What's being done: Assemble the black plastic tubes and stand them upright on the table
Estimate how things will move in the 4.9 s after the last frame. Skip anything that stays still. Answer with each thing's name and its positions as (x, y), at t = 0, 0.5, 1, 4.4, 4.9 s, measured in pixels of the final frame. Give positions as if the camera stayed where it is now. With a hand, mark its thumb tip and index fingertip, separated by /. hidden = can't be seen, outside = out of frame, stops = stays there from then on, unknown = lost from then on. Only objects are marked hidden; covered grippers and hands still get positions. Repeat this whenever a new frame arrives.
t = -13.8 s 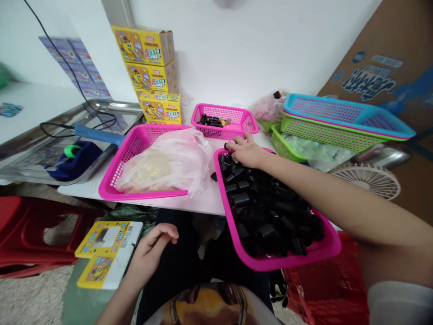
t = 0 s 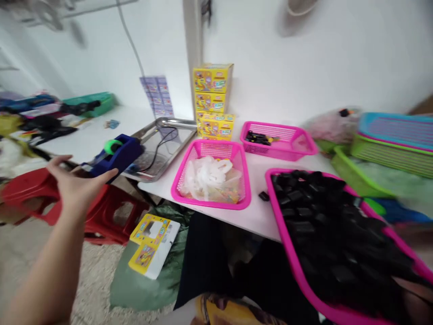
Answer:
blue tape dispenser with green roll: (114, 158) (191, 200) outside (137, 150) (139, 149)

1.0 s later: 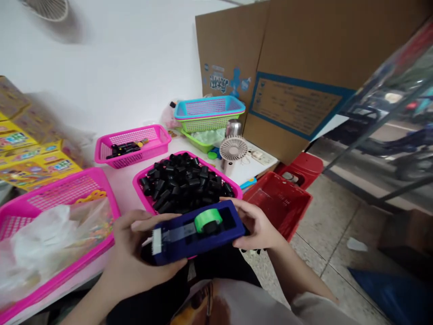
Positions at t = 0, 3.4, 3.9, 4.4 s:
blue tape dispenser with green roll: (198, 231) outside outside outside
left hand: (180, 254)/(149, 223) outside outside (8, 258)/(17, 247)

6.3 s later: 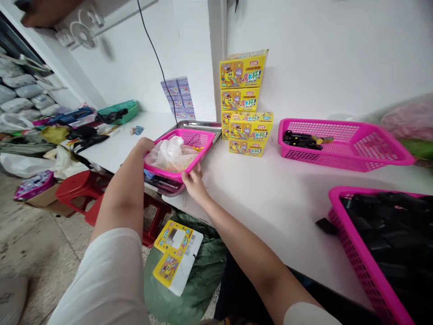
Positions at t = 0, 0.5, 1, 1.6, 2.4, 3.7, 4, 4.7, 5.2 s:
pink basket of black plastic parts: (396, 248) (396, 248) (396, 248) (396, 248) outside outside outside outside outside
small black plastic piece: (327, 226) (327, 226) (327, 226) (315, 208) hidden hidden hidden hidden hidden
right hand: (177, 173)/(179, 172) (177, 171)/(185, 162) outside unknown

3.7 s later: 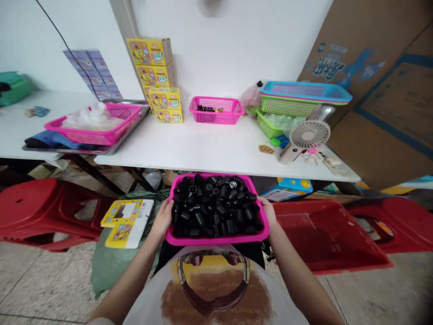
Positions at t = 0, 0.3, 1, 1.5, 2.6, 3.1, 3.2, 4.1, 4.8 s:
pink basket of black plastic parts: (216, 209) (215, 205) (213, 195) stops
black plastic tube: hidden hidden hidden (206, 180) (228, 183) (228, 180) (226, 176) (233, 152) (233, 152)
black plastic tube part: hidden hidden hidden (251, 182) (239, 183) (235, 184) (235, 184) hidden hidden
left hand: (172, 199)/(175, 197) (171, 196)/(173, 194) (215, 192)/(220, 182) (206, 184)/(212, 181) (231, 191)/(230, 187) (230, 188)/(229, 184) (231, 185)/(229, 181) (223, 173)/(229, 181) (211, 171)/(217, 174)
right hand: (253, 197)/(254, 199) (249, 195)/(249, 194) (246, 195)/(242, 188) (249, 183)/(246, 181) (239, 179)/(240, 180) (234, 186)/(231, 182) (232, 188)/(229, 180) (219, 192)/(213, 175) (220, 195)/(222, 181)

